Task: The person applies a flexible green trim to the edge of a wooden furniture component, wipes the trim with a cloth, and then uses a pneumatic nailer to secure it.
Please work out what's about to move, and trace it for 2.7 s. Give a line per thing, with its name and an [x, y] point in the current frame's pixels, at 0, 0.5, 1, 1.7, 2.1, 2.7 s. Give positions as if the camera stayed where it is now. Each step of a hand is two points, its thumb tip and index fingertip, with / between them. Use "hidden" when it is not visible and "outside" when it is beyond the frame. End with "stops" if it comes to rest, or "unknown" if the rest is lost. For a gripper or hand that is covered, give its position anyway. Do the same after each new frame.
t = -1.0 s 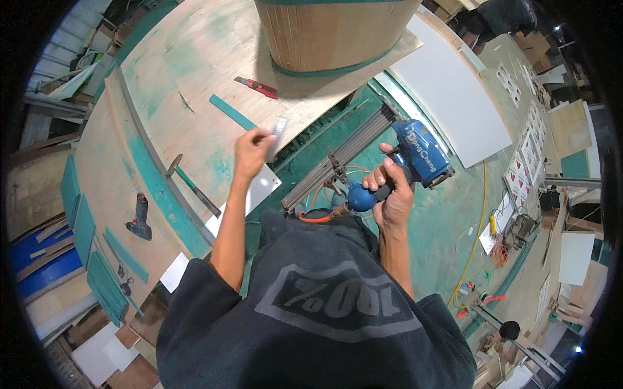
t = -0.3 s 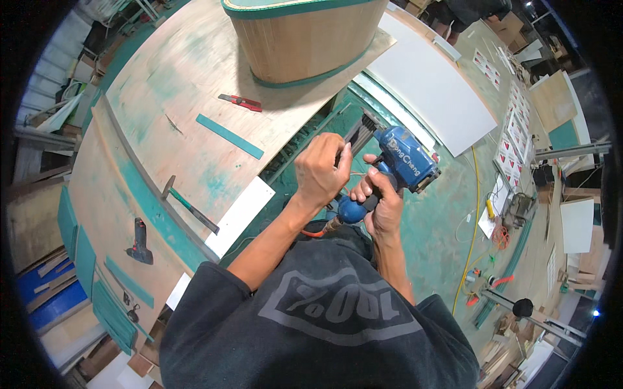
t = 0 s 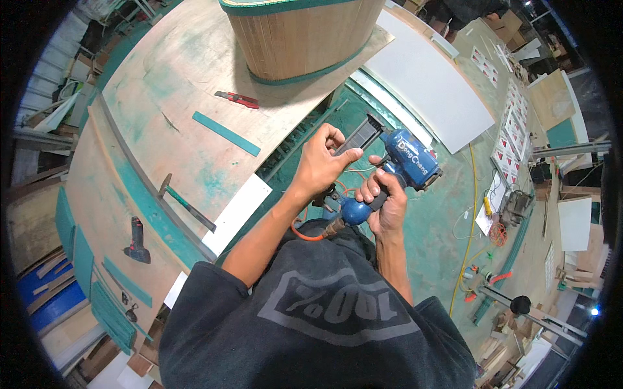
blue pneumatic nail gun: [394, 163] [392, 165] [400, 169] [400, 129] [446, 96] [436, 55]
left hand: [356, 150]/[342, 144] [354, 141]/[337, 145] [255, 168]/[269, 179] [294, 104]/[317, 114] [359, 21]/[352, 13] outside
right hand: [382, 170]/[372, 159] [383, 171]/[371, 160] [395, 169]/[388, 155] [386, 138]/[379, 124] [445, 97]/[432, 90] [427, 65]/[425, 53]

